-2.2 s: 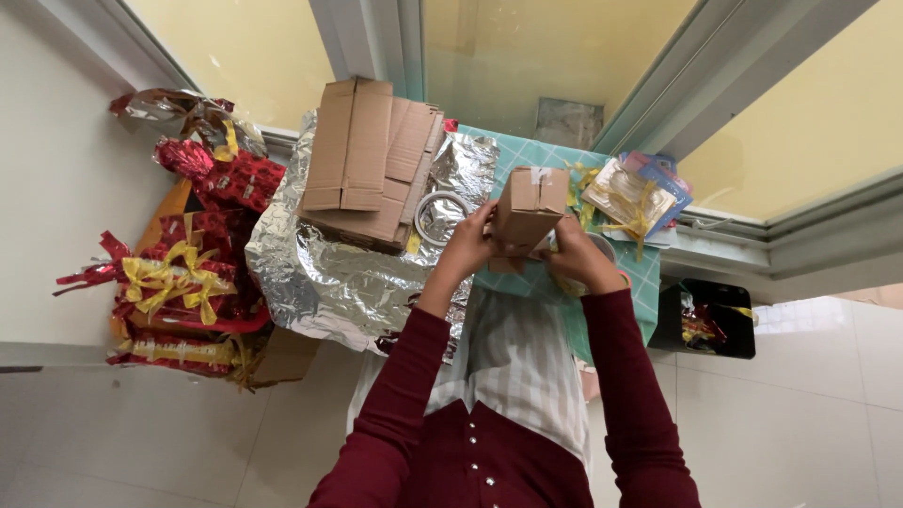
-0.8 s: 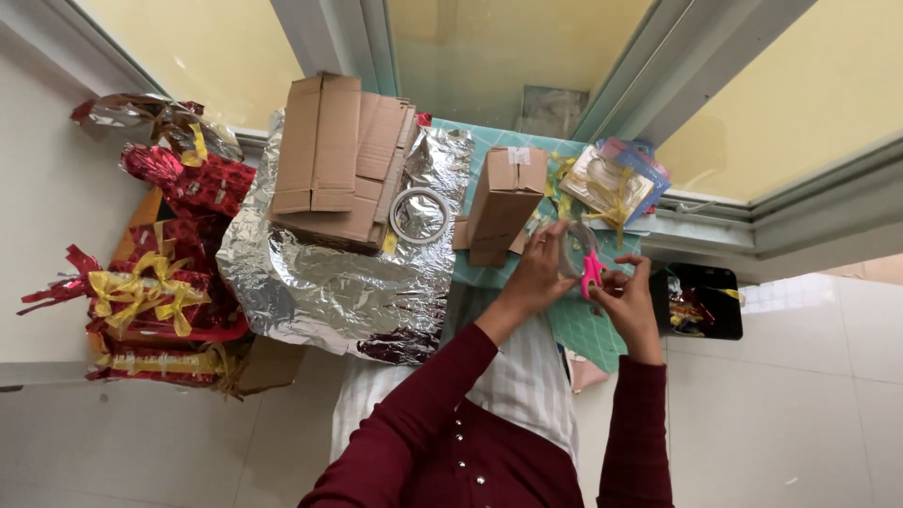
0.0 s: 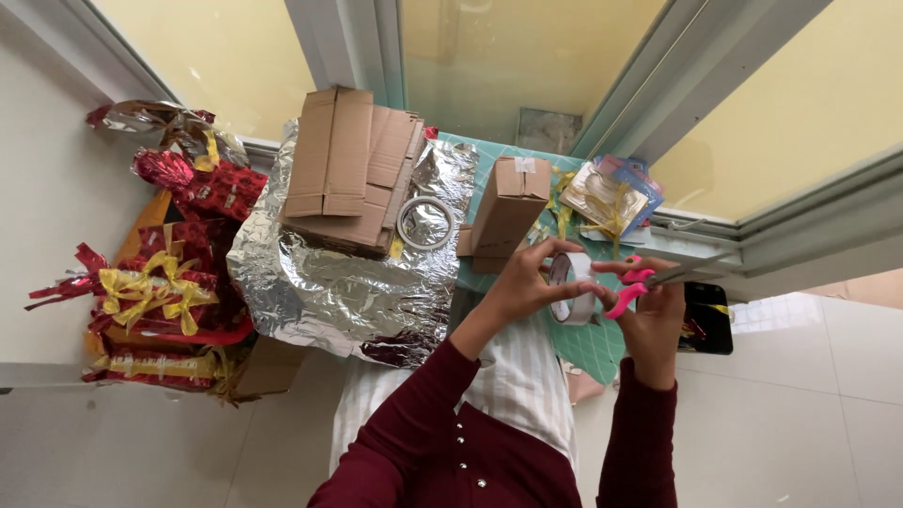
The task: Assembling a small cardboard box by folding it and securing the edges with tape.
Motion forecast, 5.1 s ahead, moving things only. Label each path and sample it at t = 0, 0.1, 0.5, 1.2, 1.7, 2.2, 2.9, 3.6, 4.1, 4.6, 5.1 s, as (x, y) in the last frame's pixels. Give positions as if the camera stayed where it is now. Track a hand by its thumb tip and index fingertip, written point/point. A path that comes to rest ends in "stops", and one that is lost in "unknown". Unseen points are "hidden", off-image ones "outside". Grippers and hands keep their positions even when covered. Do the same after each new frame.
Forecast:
roll of clear tape: (570, 286) (569, 289) (567, 290) (557, 336) (540, 321) (543, 326) (573, 267) (572, 252) (549, 256) stops
pink-handled scissors: (649, 279) (638, 285) (625, 276) (658, 262) (606, 316) (617, 321) (616, 280) (578, 259) stops
left hand: (591, 289)/(582, 250) (586, 292)/(574, 254) (590, 319)/(575, 268) (580, 342)/(602, 289) (560, 326)/(585, 281) (561, 336)/(589, 291) (588, 296)/(562, 240) (560, 281)/(568, 228) (572, 300)/(579, 257) (518, 254)/(532, 270) (534, 241)/(533, 241)
right hand: (585, 293)/(630, 270) (580, 294)/(625, 270) (578, 278)/(617, 264) (614, 264)/(653, 248) (616, 368)/(606, 321) (624, 362)/(617, 336) (591, 311)/(595, 276) (579, 283)/(594, 279) (568, 252)/(560, 246) (543, 235)/(544, 234) (531, 203)/(539, 201)

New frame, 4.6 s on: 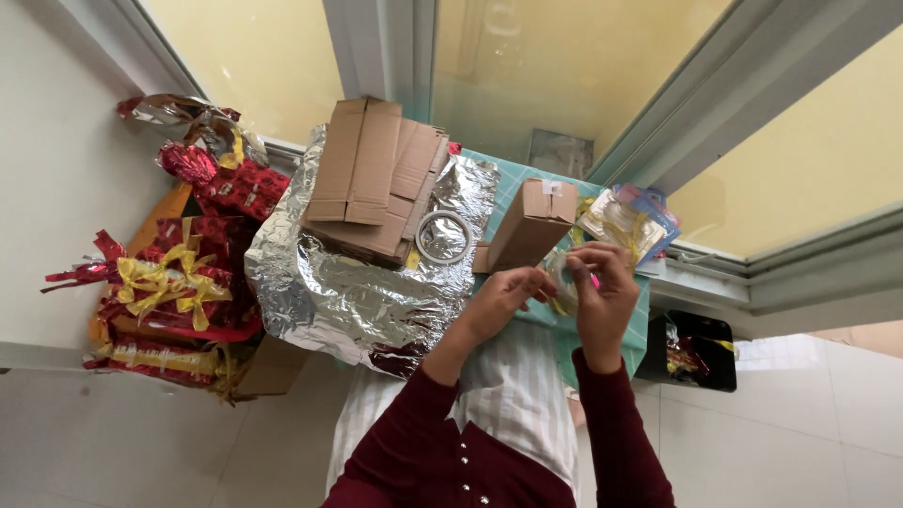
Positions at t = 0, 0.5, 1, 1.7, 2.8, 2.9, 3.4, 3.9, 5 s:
small brown cardboard box: (532, 224) (532, 224) (532, 224) (534, 212) (535, 220) (534, 221) (542, 230) (548, 228) (557, 218)
roll of clear tape: (567, 279) (567, 279) (567, 279) (567, 279) (567, 279) (567, 279) hidden hidden (594, 274)
left hand: (541, 273)/(553, 290) (558, 261)/(556, 261) (545, 224)/(545, 232) (540, 232)/(538, 237) (542, 239)/(535, 245) (538, 249)/(534, 250) (540, 217)/(544, 197) (544, 228)/(556, 203) (588, 311)/(576, 256)
right hand: (568, 256)/(569, 256) (559, 224)/(568, 223) (552, 193)/(555, 190) (542, 206)/(584, 184) (532, 227)/(536, 200) (529, 230)/(538, 197) (524, 240)/(585, 185) (525, 240)/(602, 186) (595, 319)/(606, 289)

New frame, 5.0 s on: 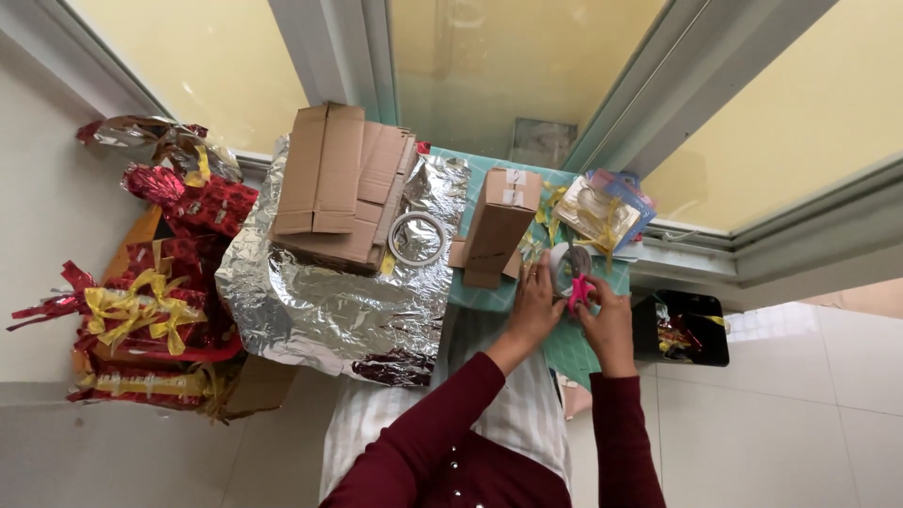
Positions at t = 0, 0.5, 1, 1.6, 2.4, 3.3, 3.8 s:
roll of clear tape: (569, 265) (575, 257) (583, 287) (585, 282) (576, 297) (546, 309) (540, 311)
pink-handled scissors: (578, 282) (602, 282) (654, 292) (652, 300) (633, 309) (616, 311) (600, 300)
left hand: (566, 303)/(549, 249) (582, 289)/(564, 230) (592, 290)/(597, 266) (595, 322)/(605, 276) (591, 327)/(597, 265) (560, 336)/(555, 280) (555, 338)/(547, 282)
right hand: (574, 310)/(583, 279) (580, 296)/(603, 271) (609, 302)/(631, 282) (598, 303)/(627, 294) (591, 298)/(622, 295) (571, 308)/(595, 293) (558, 307)/(580, 294)

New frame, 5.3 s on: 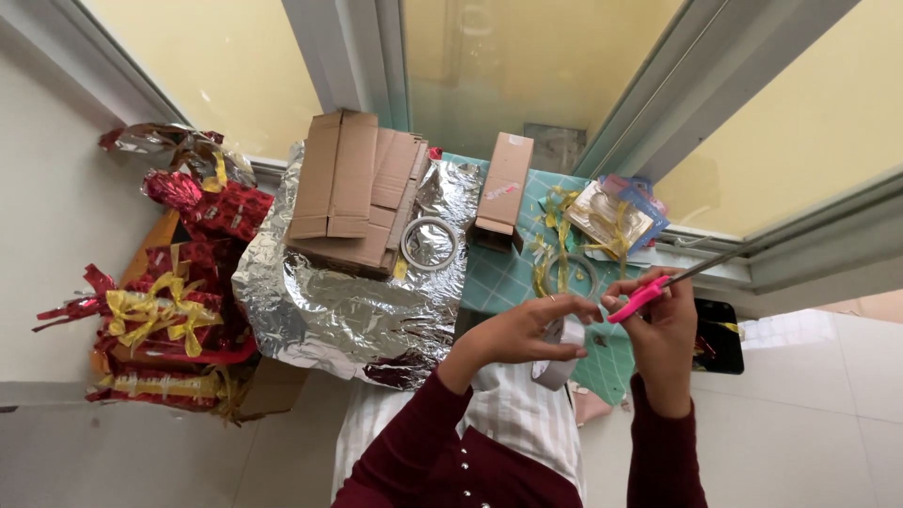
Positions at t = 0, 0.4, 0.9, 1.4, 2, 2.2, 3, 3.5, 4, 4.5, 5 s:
roll of clear tape: (560, 351) (548, 359) (539, 355) (535, 365) (571, 295) (583, 279) (594, 267) (564, 274) stops
pink-handled scissors: (659, 285) (634, 315) (606, 350) (605, 360) (607, 319) (622, 290) (593, 284) stops
left hand: (586, 356)/(599, 319) (573, 345)/(590, 307) (567, 342)/(582, 305) (564, 361)/(589, 322) (587, 312)/(548, 249) (593, 318)/(561, 241) (588, 312)/(578, 249) (590, 315)/(582, 254) (591, 314)/(591, 263) (519, 237)/(519, 235) (501, 198)/(493, 190)
right hand: (596, 296)/(639, 280) (593, 362)/(627, 296) (609, 403)/(595, 367) (608, 408)/(588, 376) (582, 354)/(579, 309) (596, 325)/(601, 282) (599, 306)/(614, 300) (597, 300)/(601, 298) (590, 262)/(586, 252) (570, 223)/(570, 223) (523, 190)/(577, 162)

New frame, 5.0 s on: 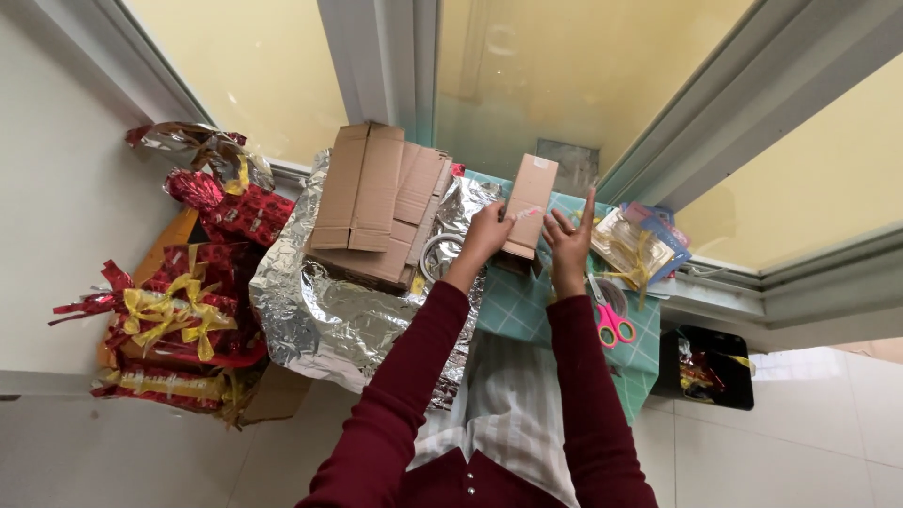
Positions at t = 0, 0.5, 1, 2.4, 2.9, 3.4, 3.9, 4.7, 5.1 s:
small brown cardboard box: (526, 207) (531, 219) (530, 259) (531, 272) (529, 269) (529, 273) (531, 275) (533, 266) (537, 265)
left hand: (521, 218)/(512, 208) (514, 255)/(505, 221) (534, 278)/(499, 210) (552, 294)/(541, 235) (549, 296)/(538, 234) (550, 298)/(536, 234) (549, 300)/(540, 235) (547, 288)/(542, 241) (549, 290)/(555, 243)
right hand: (546, 212)/(602, 188) (549, 237)/(621, 223) (579, 282)/(612, 261) (546, 244)/(559, 241) (545, 241)/(554, 235) (549, 243)/(556, 235) (548, 246)/(557, 242) (580, 255)/(587, 253) (584, 238)/(591, 238)

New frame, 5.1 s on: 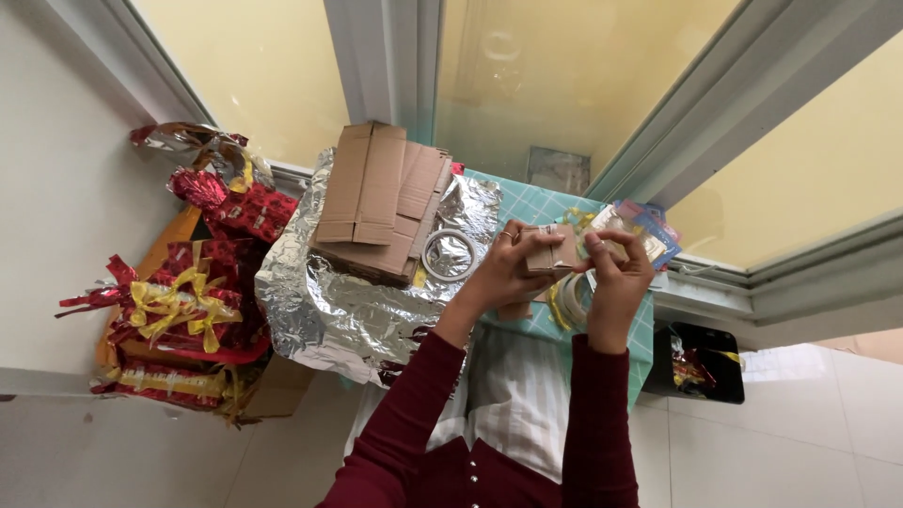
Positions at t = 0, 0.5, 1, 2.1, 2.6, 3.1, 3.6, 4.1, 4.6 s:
small brown cardboard box: (545, 260) (536, 259) (536, 264) (537, 266) (536, 266) (540, 268) (541, 272) (540, 269) (530, 273)
left hand: (555, 284)/(562, 239) (556, 289)/(536, 214) (554, 290)/(546, 236) (559, 282)/(557, 229) (548, 268)/(547, 215) (538, 232)/(551, 211) (549, 220)/(551, 222) (547, 217)/(548, 224) (552, 252)/(555, 225)
right hand: (590, 233)/(596, 233) (549, 229)/(557, 225) (541, 233)/(556, 227) (539, 245)/(557, 214) (564, 230)/(556, 219) (563, 228)/(556, 224) (558, 228)/(553, 220) (557, 249)/(565, 211) (560, 247)/(560, 222)

